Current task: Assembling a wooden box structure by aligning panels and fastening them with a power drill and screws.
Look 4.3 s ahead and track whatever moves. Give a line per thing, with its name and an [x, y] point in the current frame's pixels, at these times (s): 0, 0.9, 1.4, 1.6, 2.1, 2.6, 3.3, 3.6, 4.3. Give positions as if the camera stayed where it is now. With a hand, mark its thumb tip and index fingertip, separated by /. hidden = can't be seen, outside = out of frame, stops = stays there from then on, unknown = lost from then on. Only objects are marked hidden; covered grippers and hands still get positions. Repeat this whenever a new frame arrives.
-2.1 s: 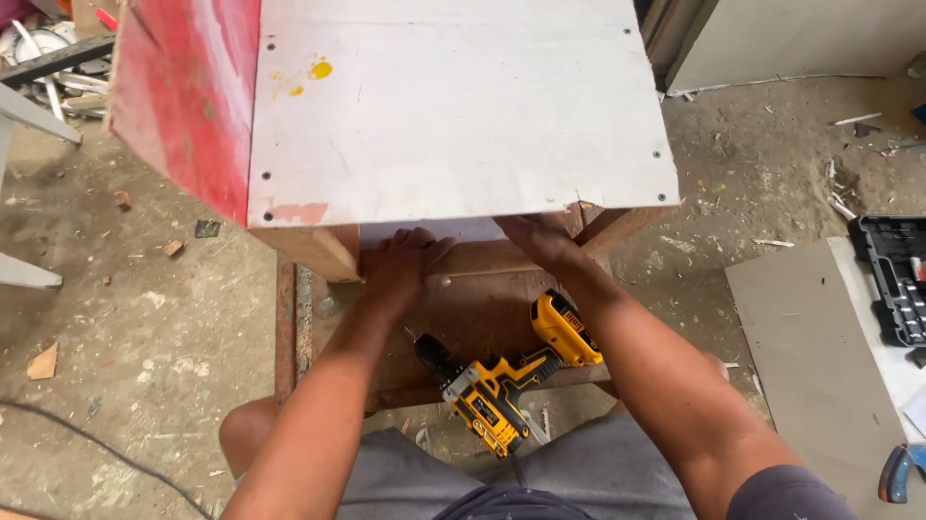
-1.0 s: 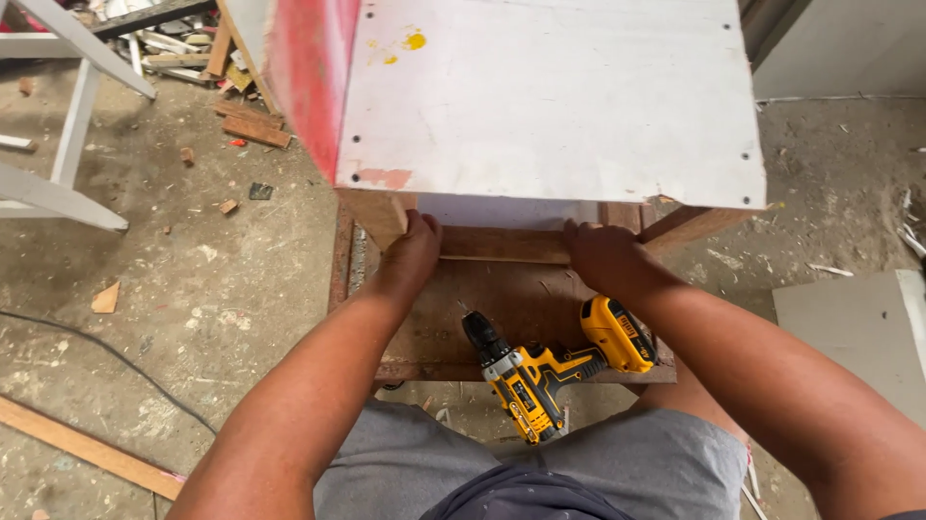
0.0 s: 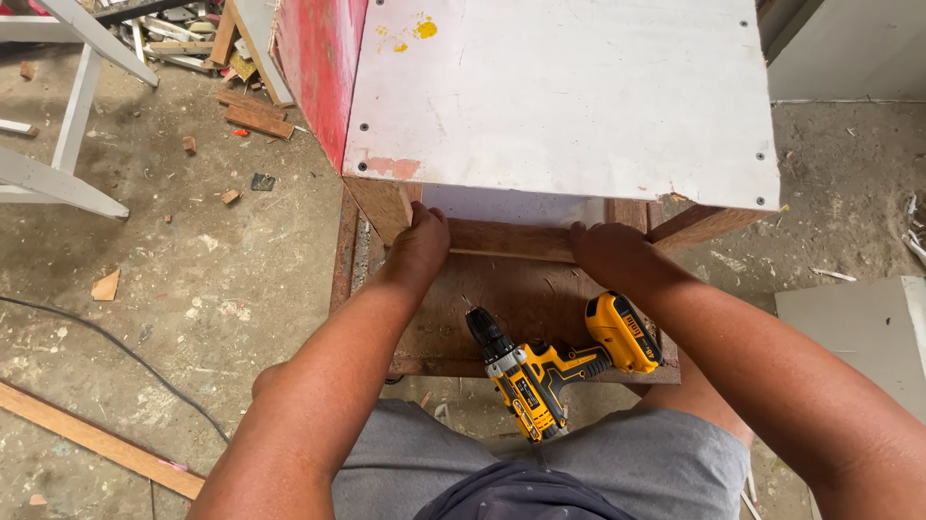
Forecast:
wooden box with white and red panels: [532, 110] [533, 99] [533, 110] [533, 110] [533, 110] [533, 110] [543, 124] [558, 87] [545, 119]
left hand: [421, 238]/[416, 235] [436, 242]/[436, 211] [411, 296]/[415, 280] [406, 304]/[406, 288] [414, 310]/[408, 291] [422, 311]/[418, 293] [422, 203]/[348, 172] [418, 180]/[352, 139] [417, 212]/[351, 183]
right hand: [609, 262]/[586, 226] [571, 270]/[578, 244] [660, 398]/[658, 371] [709, 370]/[704, 352] [692, 328]/[689, 318] [661, 313]/[666, 307] [666, 237]/[745, 203] [713, 180]/[771, 163] [688, 222]/[721, 224]

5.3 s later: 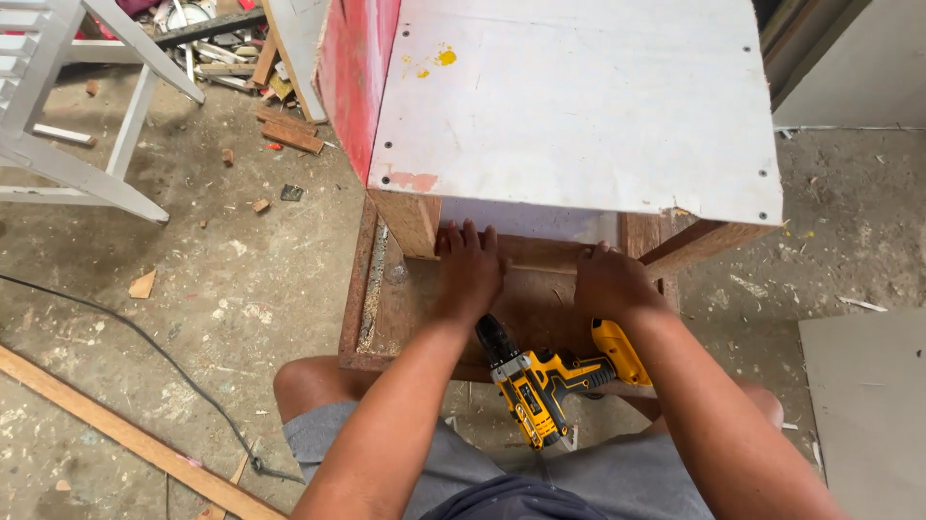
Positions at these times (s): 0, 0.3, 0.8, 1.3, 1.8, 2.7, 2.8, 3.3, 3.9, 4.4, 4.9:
wooden box with white and red panels: [550, 123] [548, 128] [544, 125] [543, 135] [553, 152] [553, 152] [553, 152] [553, 152] [540, 142] stops
left hand: [504, 264]/[490, 230] [481, 251]/[479, 241] [489, 263]/[487, 233] [485, 254]/[486, 237] [409, 339]/[410, 321] [408, 342]/[418, 327] [407, 341]/[418, 327] [462, 271]/[485, 253] [458, 241]/[457, 234] [460, 243]/[455, 228] [466, 242]/[457, 230]
right hand: [583, 285]/[591, 257] [596, 280]/[595, 262] [583, 281]/[580, 250] [578, 277]/[572, 243] [713, 334]/[695, 329] [681, 334]/[681, 328] [681, 334]/[681, 328] [631, 283]/[629, 272] [618, 249]/[618, 253] [607, 242]/[615, 257] [600, 253]/[614, 264]

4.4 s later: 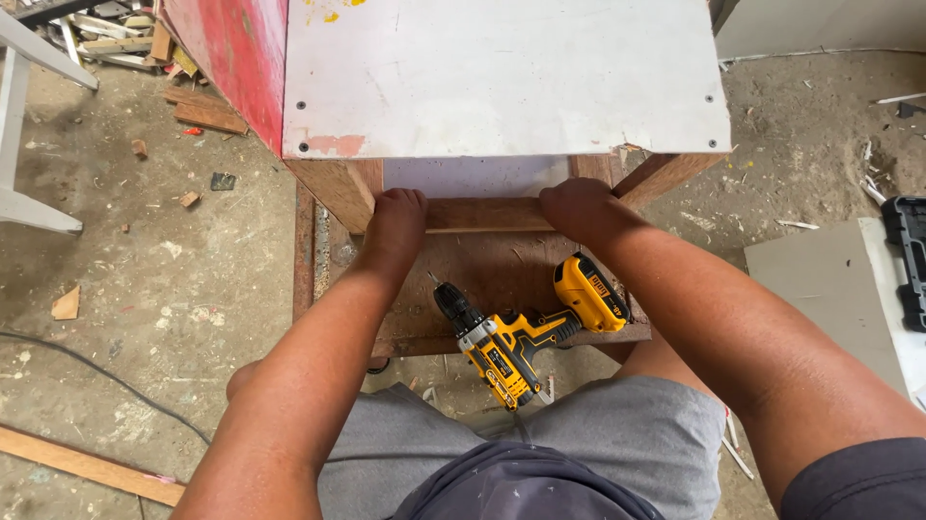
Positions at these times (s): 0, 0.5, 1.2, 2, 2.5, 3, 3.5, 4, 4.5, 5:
yellow and black cordless drill: [514, 347] [514, 347] [514, 347] [514, 347] [514, 347] [514, 347] [515, 347] [524, 361] [777, 408] [680, 446]
left hand: [409, 214]/[403, 198] [416, 213]/[405, 201] [417, 217]/[404, 206] [415, 214]/[405, 200] [414, 225]/[401, 209] [427, 220]/[442, 181] [385, 410]/[374, 375] [410, 390]/[399, 353] [463, 350]/[464, 332] [539, 318]/[544, 320]
right hand: [560, 195]/[569, 210] [554, 208]/[569, 217] [565, 231]/[562, 194] [577, 240]/[575, 189] [569, 226]/[571, 194] [538, 255]/[527, 240] [530, 357]/[500, 309] [534, 367]/[513, 320] [720, 422]/[720, 367] [637, 453]/[633, 423]

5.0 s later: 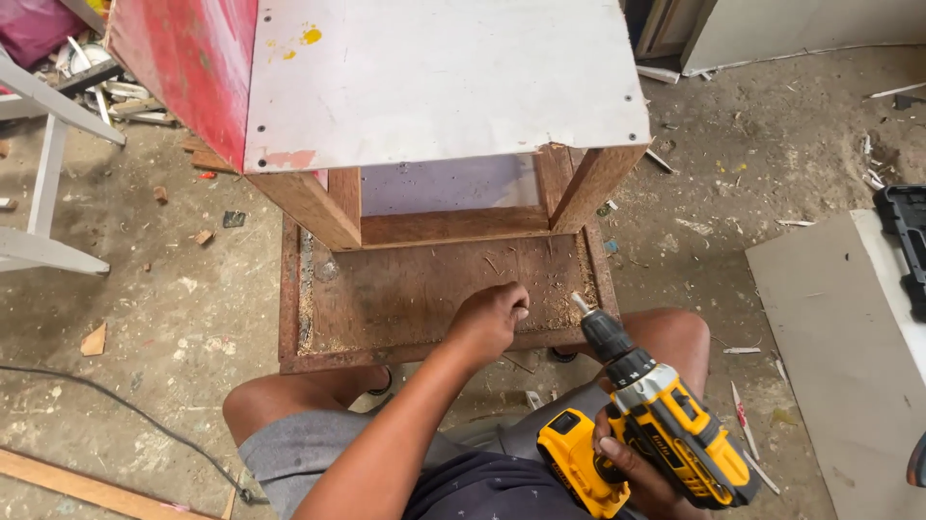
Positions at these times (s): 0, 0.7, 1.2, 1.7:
yellow and black cordless drill: [651, 430] [621, 432] [620, 434] [607, 437]
left hand: [515, 316]/[519, 318] [501, 306]/[507, 314] [496, 318]/[501, 329] [513, 300]/[523, 297]
right hand: [607, 439]/[604, 411] [581, 448]/[583, 413] [584, 443]/[593, 434] [603, 462]/[599, 484]

